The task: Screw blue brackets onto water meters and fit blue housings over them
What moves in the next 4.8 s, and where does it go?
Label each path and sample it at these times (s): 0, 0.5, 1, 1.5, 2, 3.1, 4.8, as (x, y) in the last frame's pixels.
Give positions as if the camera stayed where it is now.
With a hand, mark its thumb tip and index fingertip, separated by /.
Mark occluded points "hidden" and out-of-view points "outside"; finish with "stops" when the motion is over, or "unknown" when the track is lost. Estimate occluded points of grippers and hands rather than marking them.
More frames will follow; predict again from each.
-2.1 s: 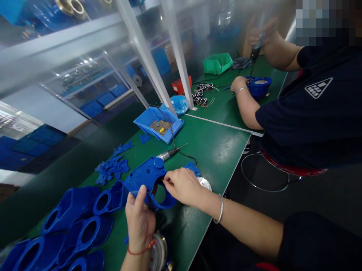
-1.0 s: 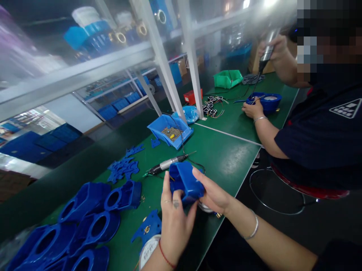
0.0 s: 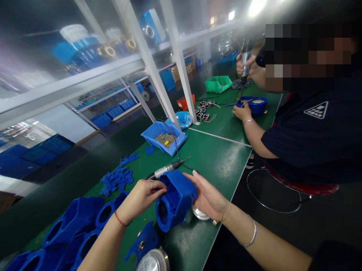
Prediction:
blue plastic meter housing: (175, 199) (177, 200) (184, 201) (191, 197) (192, 196) (194, 196) hidden
left hand: (167, 190)/(167, 195) (170, 189)/(167, 199) (171, 189)/(170, 197) (171, 183)/(170, 189) (182, 201)/(177, 199) (183, 196)/(178, 194) unknown
right hand: (195, 167)/(181, 172) (209, 175)/(194, 162) (186, 185)/(188, 167) (192, 179)/(190, 167) (194, 176)/(191, 171) (196, 173)/(195, 170) unknown

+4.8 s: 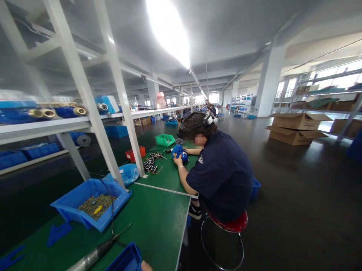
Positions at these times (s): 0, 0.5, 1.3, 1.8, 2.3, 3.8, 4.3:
blue plastic meter housing: hidden (149, 247) (149, 187) stops
water meter with white dial: hidden (160, 248) (122, 218) (122, 218) (122, 218) hidden hidden

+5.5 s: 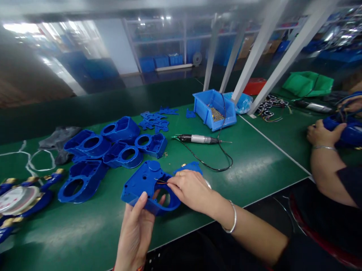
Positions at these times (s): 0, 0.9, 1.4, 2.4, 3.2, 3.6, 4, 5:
blue plastic meter housing: (149, 187) (149, 187) (150, 187) (152, 186) (165, 182) (186, 184) (187, 185) (192, 180)
left hand: (146, 189)/(141, 179) (145, 188)/(139, 177) (145, 189)/(141, 177) (148, 187)/(145, 176) (182, 203)/(148, 177) (169, 189)/(166, 171) (173, 179)/(176, 171) (177, 169)/(177, 172)
right hand: (169, 185)/(170, 189) (167, 182)/(170, 186) (165, 185)/(169, 188) (167, 183)/(167, 183) (181, 169)/(177, 158) (193, 171)/(183, 165) (195, 170)/(183, 165) (202, 167)/(198, 157)

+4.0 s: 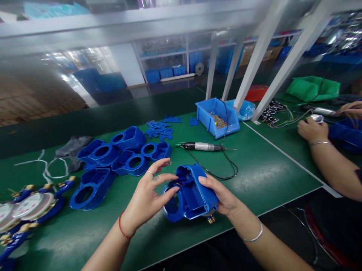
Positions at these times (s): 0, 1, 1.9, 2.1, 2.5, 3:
water meter with blue bracket: (208, 213) (208, 213) (203, 199) (204, 197) (204, 200) (206, 199)
blue plastic meter housing: (191, 193) (195, 188) (199, 189) (201, 188) (202, 191) (203, 191)
left hand: (177, 188)/(180, 179) (181, 177)/(181, 180) (192, 183)/(180, 169) (193, 182)/(181, 169) (191, 179)/(190, 170) (195, 176)/(200, 179)
right hand: (198, 178)/(187, 173) (206, 175)/(202, 165) (212, 192)/(215, 174) (216, 187)/(216, 174) (214, 189)/(213, 177) (216, 185)/(216, 175)

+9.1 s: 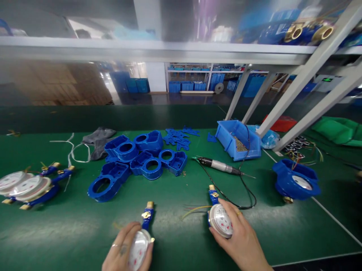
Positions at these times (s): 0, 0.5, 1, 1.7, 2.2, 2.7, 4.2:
blue plastic meter housing: (173, 160) (173, 160) (175, 159) (151, 180) (129, 198) stops
water meter with white dial: (221, 221) (222, 222) (224, 218) (224, 218) (224, 218) (224, 218) (229, 235)
water meter with white dial: (137, 248) (185, 223) stops
flat blue plastic bracket: (212, 138) (212, 138) (212, 138) (210, 137) (213, 154) (219, 185) (217, 206)
left hand: (157, 242)/(152, 225) (192, 221)/(188, 205) (181, 167)/(178, 165) unknown
right hand: (218, 224)/(220, 201) (220, 224)/(222, 202) (230, 193)/(234, 176) (205, 145)/(206, 141) (201, 146)/(202, 142) (227, 179)/(223, 178) (222, 200)/(215, 196)

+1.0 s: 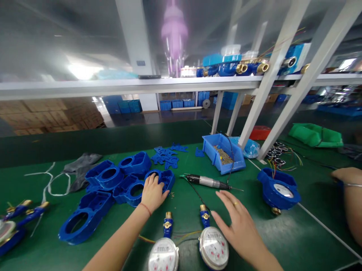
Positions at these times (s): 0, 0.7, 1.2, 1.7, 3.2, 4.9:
blue plastic meter housing: (162, 180) (136, 207) (110, 234) stops
water meter with white dial: (214, 248) (214, 248) (214, 248) (214, 248) (218, 265) hidden
flat blue plastic bracket: (199, 152) (197, 152) (200, 170) (204, 204) (204, 230) hidden
right hand: (215, 212)/(218, 192) (193, 161)/(194, 156) (188, 162)/(189, 158) (211, 197)/(209, 195) (210, 221)/(203, 217) (156, 154)/(159, 146)

